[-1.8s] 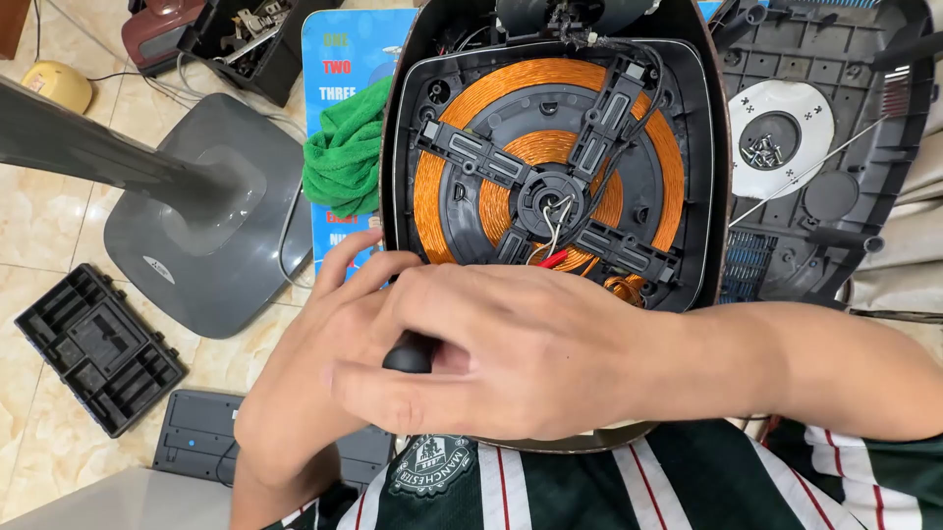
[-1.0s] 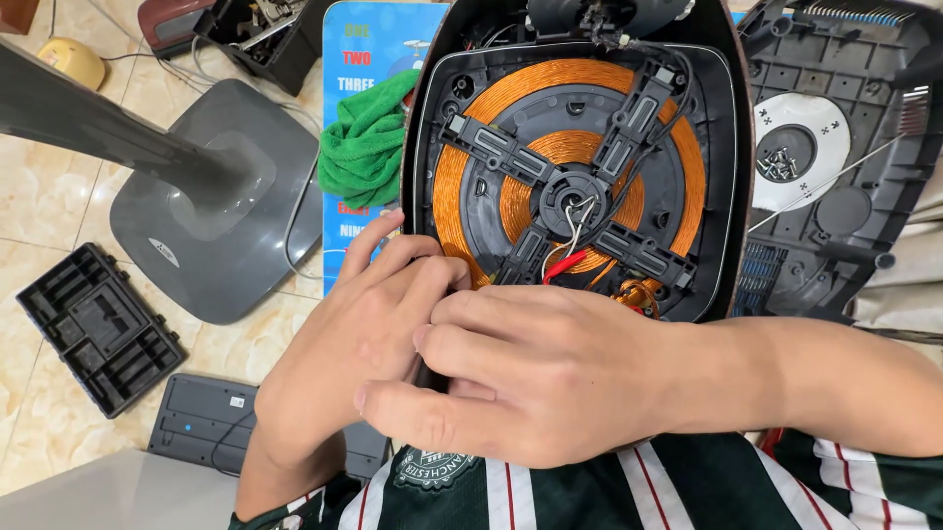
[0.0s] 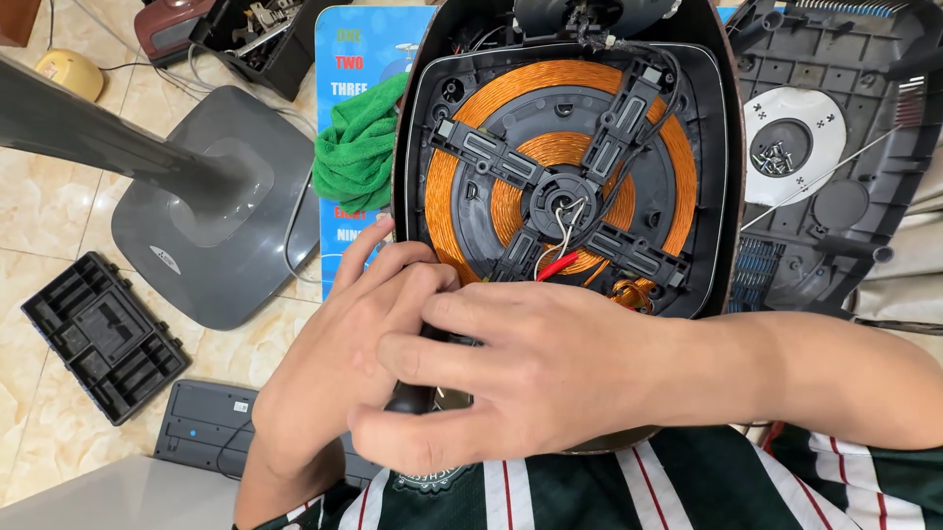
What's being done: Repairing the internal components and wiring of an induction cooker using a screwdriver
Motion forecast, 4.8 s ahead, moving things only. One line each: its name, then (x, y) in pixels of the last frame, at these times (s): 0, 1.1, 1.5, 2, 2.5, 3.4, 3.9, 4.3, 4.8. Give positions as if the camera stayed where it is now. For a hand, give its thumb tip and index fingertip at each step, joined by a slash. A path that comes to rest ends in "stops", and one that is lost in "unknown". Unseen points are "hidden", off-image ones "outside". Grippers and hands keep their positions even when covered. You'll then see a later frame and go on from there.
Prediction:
black-handled screwdriver: (417, 380) (411, 288) (414, 273) (420, 311) (426, 349) (453, 376) (452, 372) (451, 369) (430, 366)
left hand: (447, 339)/(454, 296) (427, 315)/(441, 289) (452, 314)/(438, 259) (420, 294)/(426, 284) (426, 317)/(438, 269) (435, 320)/(441, 286) (429, 316)/(429, 293) (433, 317)/(438, 283) (445, 333)/(457, 283)
right hand: (410, 403)/(364, 425) (429, 305)/(394, 316) (406, 307)/(389, 302) (420, 298)/(353, 286) (420, 390)/(387, 380) (452, 388)/(418, 397) (482, 328)/(436, 324) (449, 378)/(415, 400) (416, 373)/(390, 382)

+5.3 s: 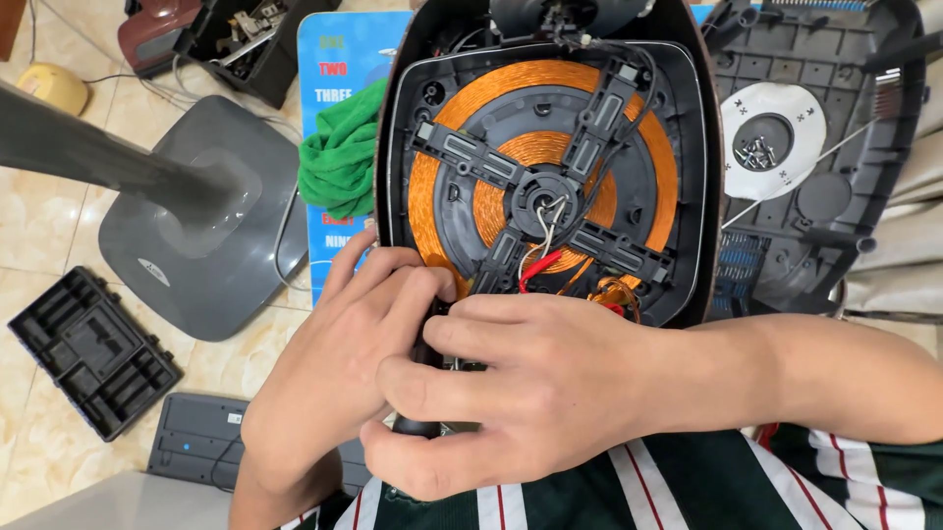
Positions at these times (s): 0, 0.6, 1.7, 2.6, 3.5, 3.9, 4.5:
black-handled screwdriver: (423, 380) (433, 366) (433, 369) (431, 364) (431, 360) (433, 362) (436, 372)
right hand: (394, 422)/(375, 434) (398, 404)/(391, 415) (401, 410)/(384, 429) (407, 418)/(381, 437) (402, 407)/(380, 422) (407, 410)/(386, 431) (411, 428)/(403, 438)

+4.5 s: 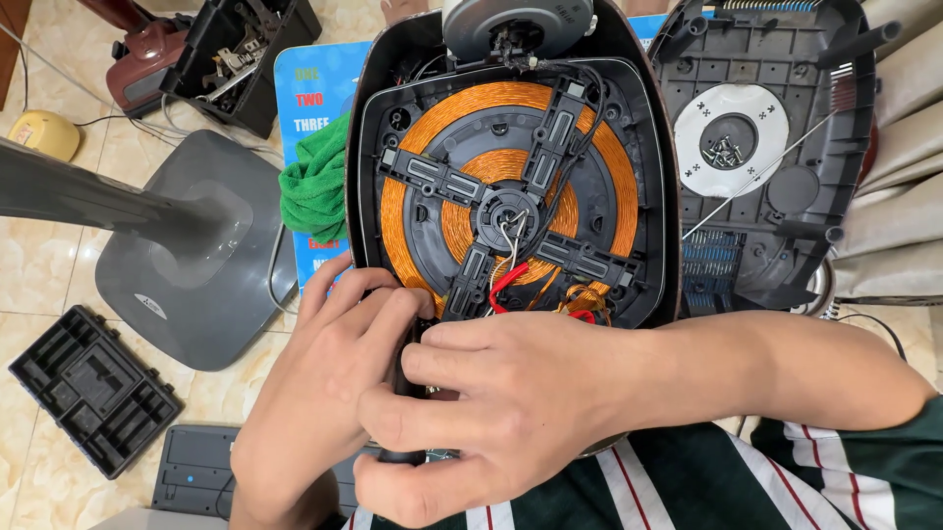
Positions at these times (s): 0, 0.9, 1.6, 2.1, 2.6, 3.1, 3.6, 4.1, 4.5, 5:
black-handled screwdriver: (407, 390) (412, 384) (411, 382) (389, 418) (391, 405) (397, 420) (400, 418) (398, 418) (395, 425) (394, 428)
left hand: (415, 359)/(431, 319) (423, 360)/(426, 310) (432, 358)/(433, 311) (425, 358)/(429, 323) (432, 381)/(433, 334) (423, 355)/(432, 314) (423, 358)/(432, 314) (421, 356)/(433, 316) (427, 357)/(432, 319) (425, 367)/(436, 326)
right hand: (384, 446)/(374, 457) (381, 431)/(384, 453) (383, 441)/(374, 450) (399, 414)/(342, 464) (390, 426)/(341, 434) (379, 446)/(346, 453) (388, 433)/(346, 448) (382, 435)/(343, 449) (380, 446)/(334, 464) (387, 438)/(328, 464)

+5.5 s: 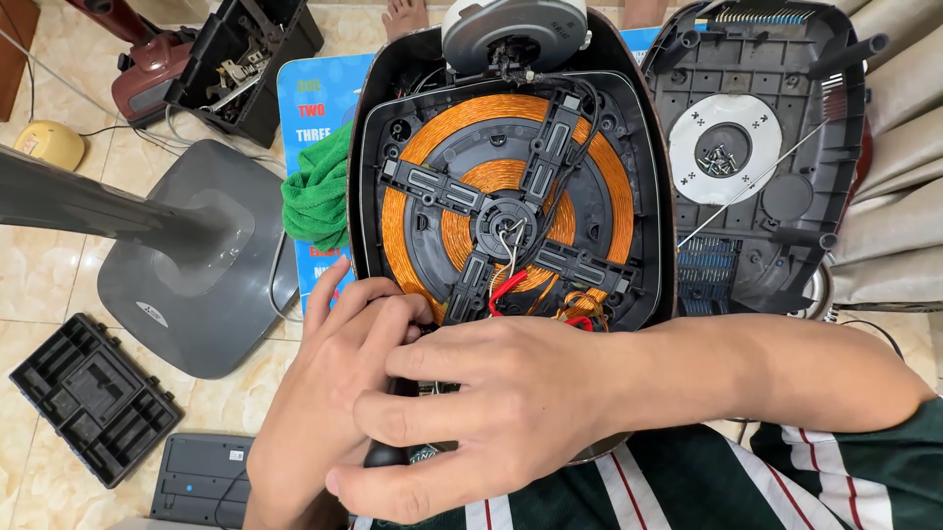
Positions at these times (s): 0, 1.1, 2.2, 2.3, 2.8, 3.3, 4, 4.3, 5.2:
black-handled screwdriver: (393, 420) (392, 415) (400, 412) (399, 412) (389, 441) (392, 440) (387, 453) (389, 455) (389, 424)
right hand: (373, 452)/(342, 472) (374, 451)/(339, 468) (376, 480)/(371, 485) (366, 475)/(358, 485) (359, 477)/(327, 478) (370, 460)/(340, 462) (362, 467)/(327, 480) (361, 449)/(336, 469) (377, 469)/(315, 501)

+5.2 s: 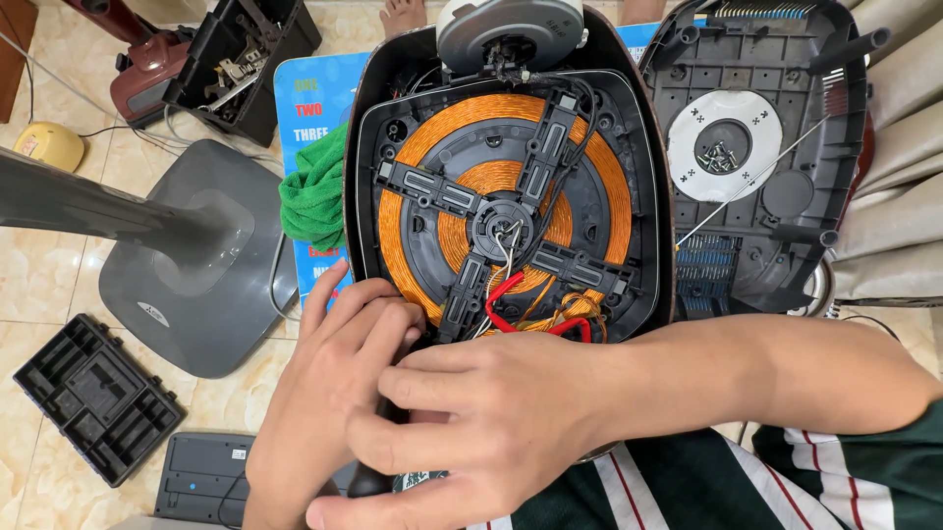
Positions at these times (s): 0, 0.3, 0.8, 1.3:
right hand: (373, 471)/(311, 504) (368, 470)/(317, 499) (366, 465)/(320, 495) (361, 453)/(327, 472)

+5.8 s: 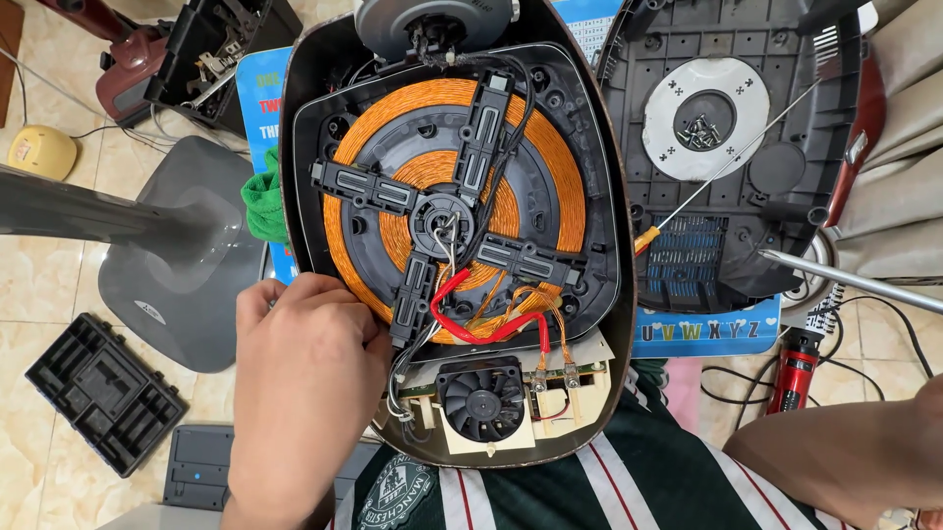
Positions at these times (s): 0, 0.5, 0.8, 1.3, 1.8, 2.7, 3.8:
black-handled screwdriver: hidden hidden hidden (504, 417) (428, 386) (351, 418) (326, 424)
left hand: (377, 326)/(373, 346) (375, 331)/(373, 344) (379, 332)/(373, 351) (356, 339)/(348, 325) (343, 362)/(340, 312) (349, 361)/(342, 320) (370, 359)/(355, 328)

